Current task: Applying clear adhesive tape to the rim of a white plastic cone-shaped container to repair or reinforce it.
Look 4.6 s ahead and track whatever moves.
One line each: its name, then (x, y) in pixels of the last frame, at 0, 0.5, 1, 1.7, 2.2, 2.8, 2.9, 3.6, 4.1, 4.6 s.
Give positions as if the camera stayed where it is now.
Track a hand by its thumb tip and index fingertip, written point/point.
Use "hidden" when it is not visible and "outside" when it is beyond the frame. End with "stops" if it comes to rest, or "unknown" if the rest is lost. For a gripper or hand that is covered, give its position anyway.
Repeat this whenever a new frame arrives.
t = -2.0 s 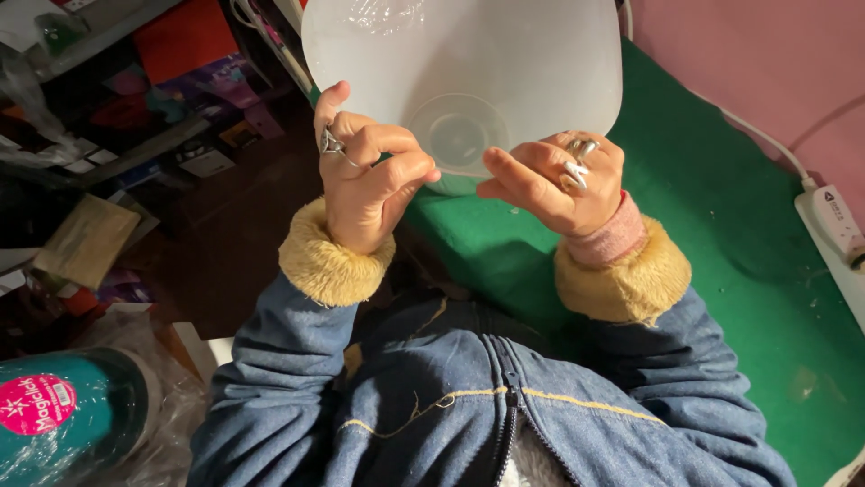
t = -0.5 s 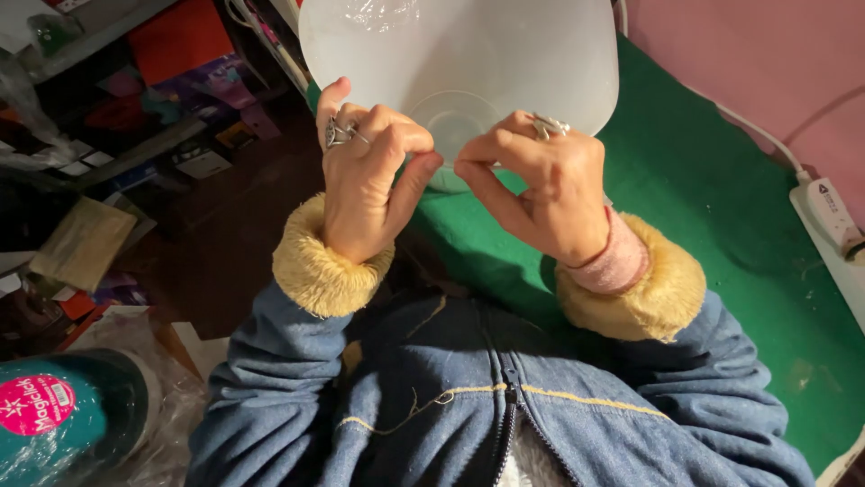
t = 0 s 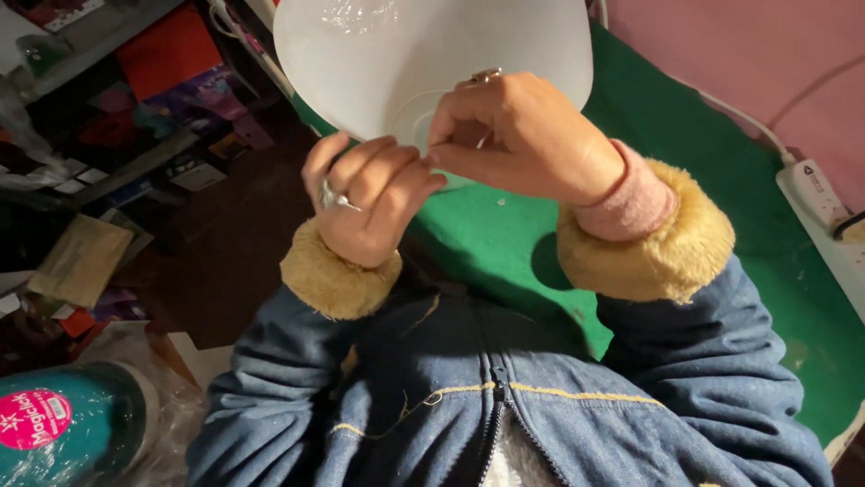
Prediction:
left hand: (434, 174)/(423, 168) (426, 167)/(412, 159) (381, 154)/(362, 151) (396, 160)/(400, 161) (394, 159)/(386, 160) (394, 163)/(382, 162) (394, 163)/(384, 161) (418, 173)/(391, 169) (420, 170)/(394, 168) (405, 160)/(384, 154)
right hand: (435, 164)/(445, 151) (516, 143)/(515, 102) (484, 168)/(498, 152) (496, 173)/(500, 146) (530, 172)/(521, 152) (531, 163)/(520, 157) (530, 162)/(519, 156) (506, 193)/(503, 159) (472, 174)/(488, 165) (465, 178)/(479, 165)

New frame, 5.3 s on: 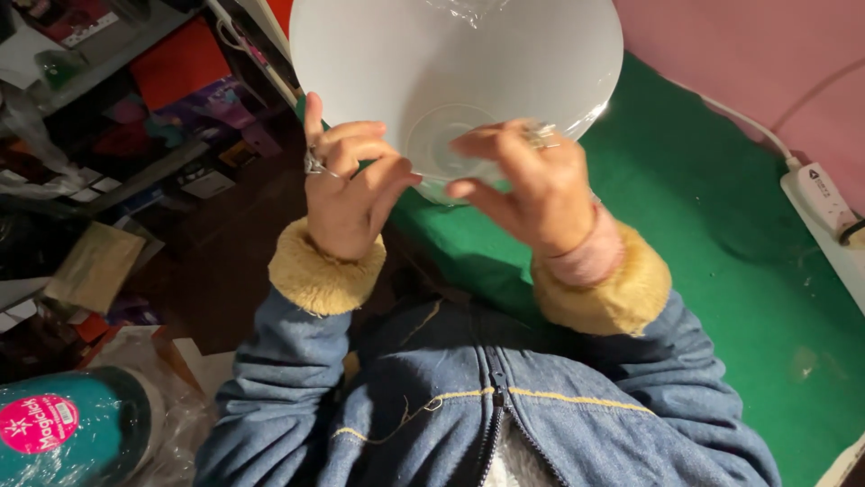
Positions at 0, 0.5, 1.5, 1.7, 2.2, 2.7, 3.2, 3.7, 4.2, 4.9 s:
white plastic cone-shaped container: (456, 74) (435, 76) stops
left hand: (419, 174)/(403, 162) (353, 158)/(336, 149) (381, 191)/(384, 179) (489, 214)/(490, 186) (475, 200)/(482, 187) (467, 193)/(472, 181) (478, 187)/(456, 184) (470, 189)/(434, 192) (451, 183)/(403, 182) (450, 193)/(408, 181)
right hand: (444, 187)/(468, 143) (527, 145)/(524, 112) (497, 155)/(514, 151) (484, 156)/(501, 152) (498, 145)/(504, 122) (508, 189)/(506, 173) (506, 179)/(500, 169) (490, 183)/(510, 165) (492, 176)/(508, 155) (541, 164)/(532, 147)

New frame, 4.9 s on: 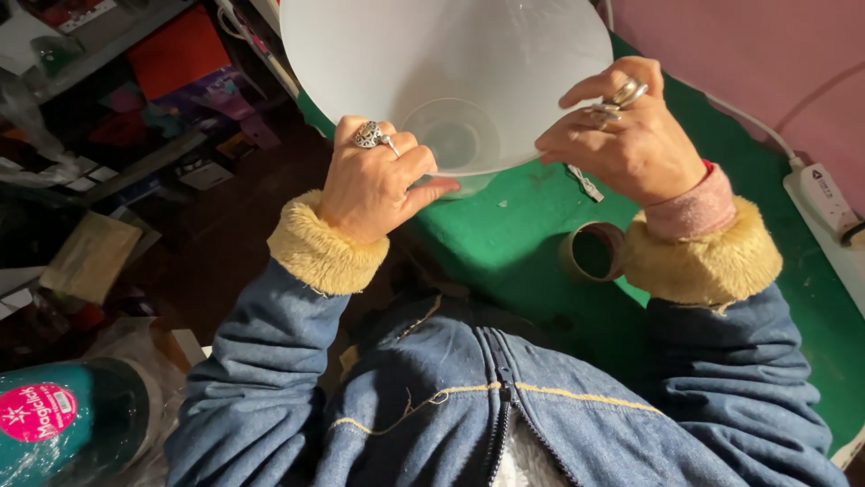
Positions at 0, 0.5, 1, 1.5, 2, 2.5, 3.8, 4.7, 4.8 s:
white plastic cone-shaped container: (446, 70) (450, 70) (448, 74) (454, 65) (470, 67) (478, 66) (479, 63) stops
left hand: (458, 190)/(416, 177) (464, 200)/(418, 176) (464, 198)/(412, 186) (438, 186)/(424, 167) (489, 193)/(463, 185) (438, 185)/(416, 176) (482, 183)/(475, 175) (443, 164)/(450, 161) (432, 160)/(439, 158)
right hand: (551, 163)/(543, 146) (486, 187)/(471, 171) (564, 157)/(550, 151) (544, 167)/(539, 155) (514, 196)/(518, 175) (543, 185)/(531, 163) (535, 172)/(535, 141) (522, 169)/(510, 155) (511, 168)/(505, 152)

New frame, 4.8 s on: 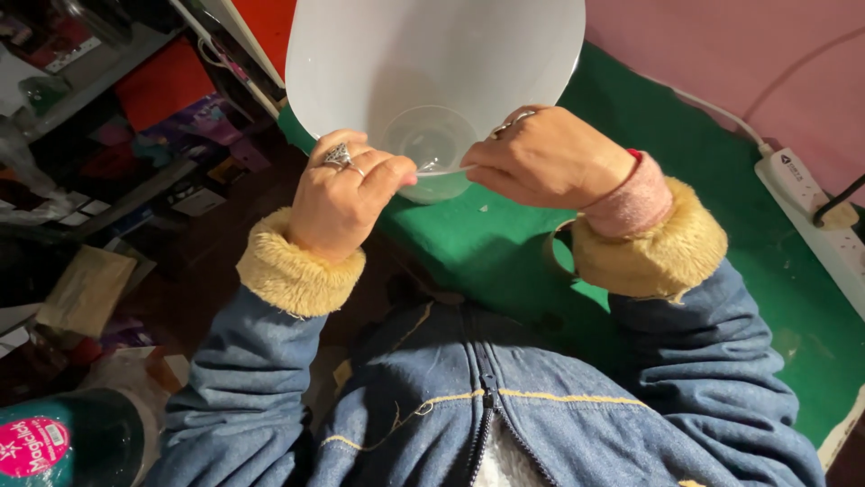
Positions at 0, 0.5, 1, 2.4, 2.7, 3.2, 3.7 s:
roll of clear adhesive tape: (574, 252) (574, 252) (589, 261) (447, 230) (455, 235) (449, 270) (529, 236)
left hand: (398, 174)/(404, 173) (419, 207)/(386, 122) (396, 258)/(381, 216) (429, 266)/(419, 239) (421, 260)/(411, 250) (410, 277)/(399, 271) (426, 312)/(417, 323)
right hand: (476, 177)/(469, 163) (501, 212)/(467, 120) (602, 310)/(597, 278) (470, 286)/(466, 266) (476, 285)/(468, 275) (471, 298)/(462, 289) (486, 283)/(514, 280)

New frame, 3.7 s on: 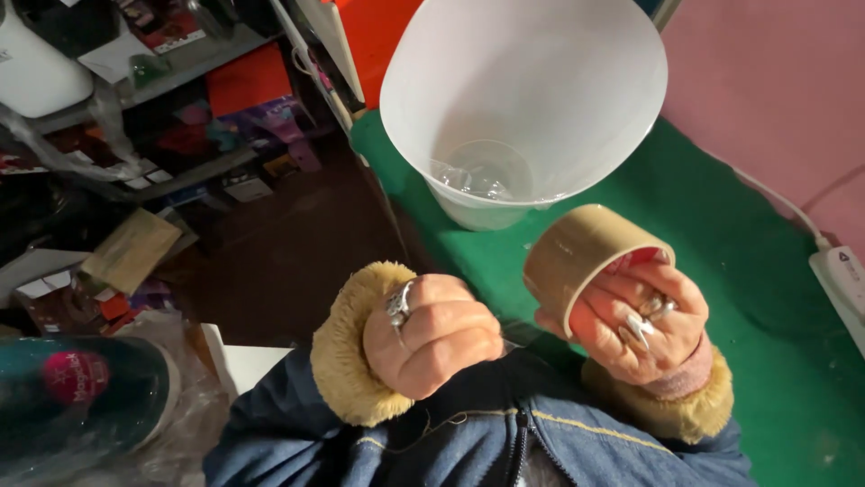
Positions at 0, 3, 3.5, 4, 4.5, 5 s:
roll of clear adhesive tape: (595, 268) (703, 271) (624, 301) stops
strip of clear tape: (516, 335) hidden hidden (485, 452) (512, 228) (524, 194)
right hand: (544, 307)/(577, 308) (664, 311)/(690, 307) (603, 355)/(610, 328) unknown

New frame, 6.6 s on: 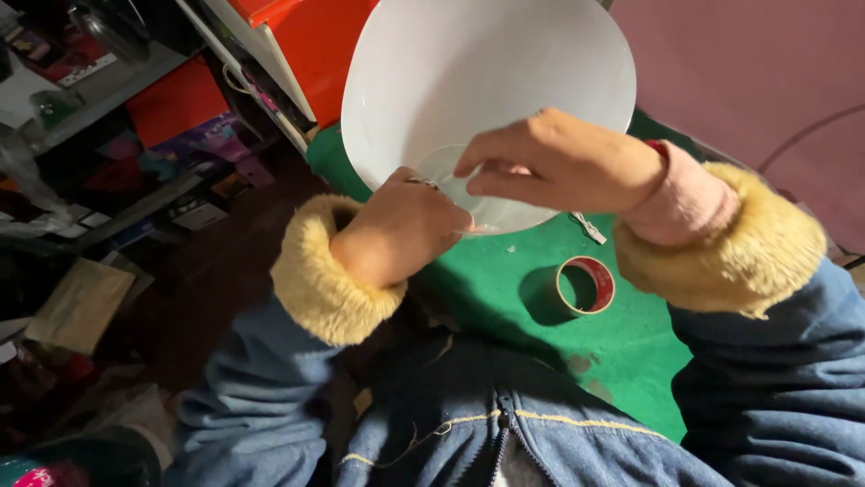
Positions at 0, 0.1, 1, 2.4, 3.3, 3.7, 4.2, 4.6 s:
white plastic cone-shaped container: (487, 111) (485, 112) (481, 99) (479, 103) (456, 105) stops
roll of clear adhesive tape: (584, 285) (584, 285) (584, 285) hidden (566, 292) (493, 260) (471, 260) (470, 273)
left hand: (454, 229)/(450, 233) (455, 228)/(448, 231) (462, 246)/(466, 214) (362, 123)/(333, 59) (406, 249)/(405, 240) (472, 328)/(448, 236) (464, 310)/(430, 239) (458, 313)/(451, 231)
right hand: (478, 186)/(463, 173) (482, 193)/(462, 178) (599, 215)/(594, 135) (489, 297)/(506, 225) (567, 283)/(570, 271) (532, 247)/(530, 228) (511, 234)/(507, 207) (506, 234)/(496, 214)

